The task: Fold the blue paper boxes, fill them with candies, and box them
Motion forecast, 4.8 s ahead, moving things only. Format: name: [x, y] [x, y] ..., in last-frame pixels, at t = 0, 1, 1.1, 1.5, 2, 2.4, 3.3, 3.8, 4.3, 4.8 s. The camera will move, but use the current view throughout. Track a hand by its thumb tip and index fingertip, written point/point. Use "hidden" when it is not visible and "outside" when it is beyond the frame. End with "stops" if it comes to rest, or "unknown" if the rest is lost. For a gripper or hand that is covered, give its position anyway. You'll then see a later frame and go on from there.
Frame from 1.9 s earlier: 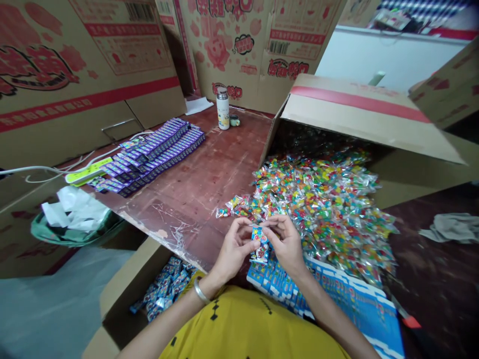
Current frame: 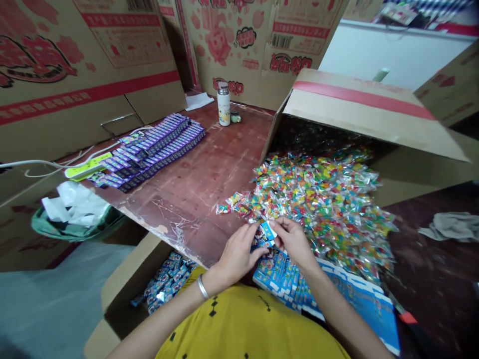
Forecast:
small blue paper box: [266, 235] [260, 243] [259, 247] [253, 251] [256, 250] [251, 257] [253, 230] [257, 234] [258, 242] [256, 241]
left hand: [268, 252]/[263, 225] [258, 238]/[256, 224] [259, 239]/[260, 230] [256, 238]/[248, 227] [260, 245]/[256, 226] [254, 246]/[255, 238] [247, 238]/[247, 232] [258, 237]/[252, 214] [260, 241]/[252, 225] [257, 242]/[254, 219]
right hand: [273, 222]/[273, 230] [266, 230]/[265, 224] [266, 231]/[264, 231] [262, 230]/[263, 231] [260, 228]/[265, 235] [262, 238]/[260, 246] [279, 211]/[280, 211] [265, 224]/[260, 217] [263, 227]/[265, 223] [260, 223]/[263, 227]

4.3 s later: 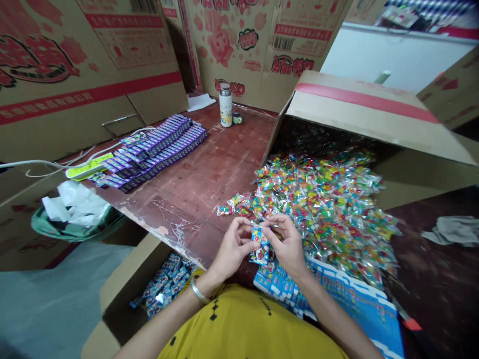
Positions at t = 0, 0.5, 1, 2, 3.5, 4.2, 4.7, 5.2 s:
small blue paper box: [260, 244] [259, 244] [229, 254] hidden hidden hidden hidden hidden
small blue paper box: [267, 264] [267, 264] [267, 264] [268, 242] [251, 239] [254, 249] [257, 234] [263, 244]
left hand: [262, 244]/[254, 227] [260, 245]/[256, 221] [229, 253]/[235, 243] [272, 254]/[270, 230] [251, 243]/[256, 230] [256, 258]/[267, 239] [256, 233]/[255, 227] [262, 240]/[262, 227]
right hand: [265, 230]/[267, 225] [262, 225]/[265, 230] [275, 231]/[270, 231] [279, 232]/[271, 227] [262, 250]/[257, 226] [267, 251]/[262, 246] [267, 234]/[271, 223] [269, 232]/[266, 229]

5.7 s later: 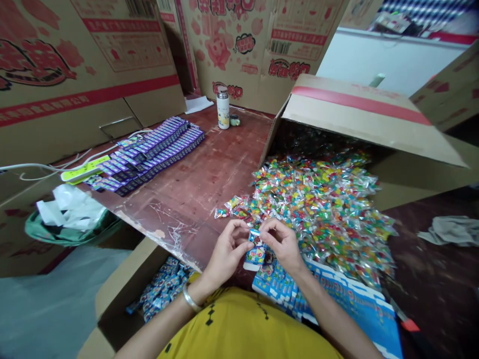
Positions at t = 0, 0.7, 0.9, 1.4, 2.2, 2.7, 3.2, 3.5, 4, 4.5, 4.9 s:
small blue paper box: [255, 250] [251, 257] [252, 245] [239, 228] [256, 231] [261, 242] [258, 243] [254, 247] hidden hidden hidden
small blue paper box: hidden hidden [265, 272] [265, 272] [265, 272] [265, 272] [265, 272] [265, 272] [268, 264] [272, 245] [257, 242]
left hand: [255, 243]/[249, 230] [251, 244]/[254, 234] [243, 238]/[236, 235] [241, 238]/[241, 226] [256, 241]/[253, 218] [259, 243]/[256, 225] [257, 243]/[255, 221] [254, 244]/[256, 226] [192, 275]/[205, 261] [275, 270]/[266, 234] [265, 248]/[271, 232]
right hand: [260, 233]/[263, 235] [260, 244]/[255, 241] [282, 232]/[278, 226] [285, 219]/[282, 216] [267, 227]/[261, 224] [266, 231]/[265, 228] [261, 226]/[263, 229] [262, 229]/[262, 239] [275, 261]/[275, 245] [279, 229]/[282, 236] [267, 246]/[263, 229]

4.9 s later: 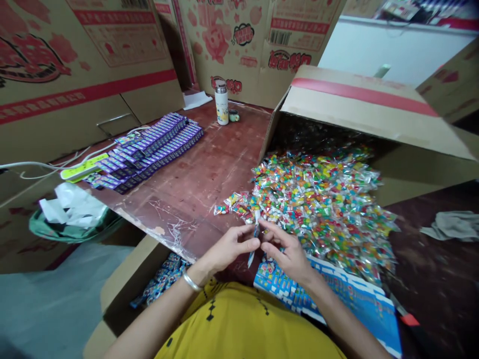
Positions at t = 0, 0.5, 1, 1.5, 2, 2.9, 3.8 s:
small blue paper box: [254, 239] [255, 235] [258, 246] [252, 246] [249, 250] [245, 231] [254, 232]
left hand: [264, 245]/[270, 229] [257, 235]/[259, 230] [260, 244]/[261, 229] [255, 243]/[251, 230] [252, 244]/[255, 230] [240, 240]/[245, 230] [257, 242]/[255, 221]
right hand: [266, 243]/[261, 225] [264, 234]/[269, 228] [267, 231]/[266, 233] [259, 231]/[263, 231] [264, 231]/[261, 240] [281, 215]/[281, 215] [266, 229]/[265, 220]

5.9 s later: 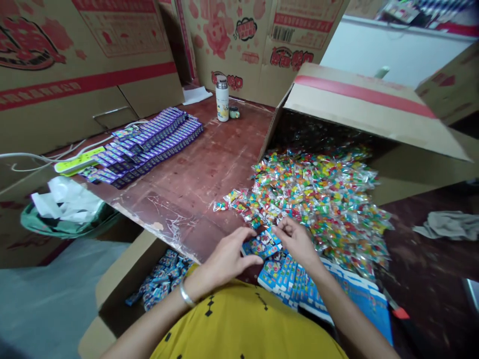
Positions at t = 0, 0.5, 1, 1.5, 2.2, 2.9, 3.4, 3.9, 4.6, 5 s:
small blue paper box: [263, 244] [255, 236] [257, 231] [259, 242] [255, 245] [240, 231] [251, 227] [254, 223] [256, 224] [257, 235]
clear packet of colorful candies: hidden hidden hidden hidden hidden [269, 218] [274, 206] [264, 208] hidden hidden
left hand: [261, 258]/[258, 236] [262, 240]/[269, 225] [258, 231]/[253, 213] [261, 240]/[256, 226] [258, 243]/[255, 225] [231, 223]/[223, 218] [248, 237]/[248, 228] [254, 236]/[252, 227] [258, 236]/[253, 215] [259, 240]/[256, 223]
right hand: [273, 227]/[279, 234] [266, 241]/[263, 226] [264, 228]/[270, 218] [266, 227]/[270, 228] [261, 224]/[265, 228] [277, 220]/[269, 215] [279, 207]/[279, 208] [271, 211]/[268, 215] [262, 220]/[257, 215] [262, 224]/[260, 225]

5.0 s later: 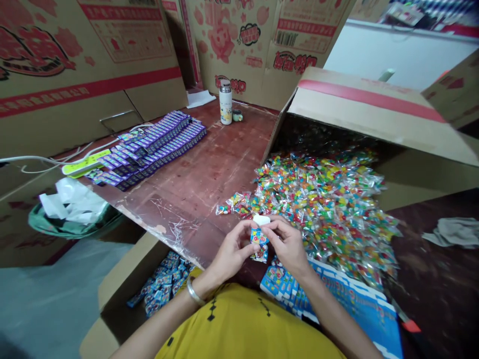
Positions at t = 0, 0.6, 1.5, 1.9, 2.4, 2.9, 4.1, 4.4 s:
small blue paper box: [273, 275] [273, 275] [273, 275] hidden hidden hidden [261, 246] [257, 238]
fanned stack of flat blue paper boxes: [329, 299] [329, 299] [325, 294] [326, 296] [321, 289] [315, 287] [319, 291] [319, 291]
left hand: [262, 246]/[259, 228] [256, 246]/[254, 222] [185, 263]/[193, 245] [275, 282]/[283, 275] [265, 289]/[280, 269] [260, 245]/[266, 231] [263, 266]/[259, 233] [261, 248]/[266, 228]
right hand: [265, 229]/[263, 230] [259, 227]/[262, 229] [297, 275]/[302, 264] [309, 286]/[315, 281] [301, 292]/[309, 263] [269, 229]/[263, 224] [266, 230]/[270, 235] [267, 246]/[261, 229]

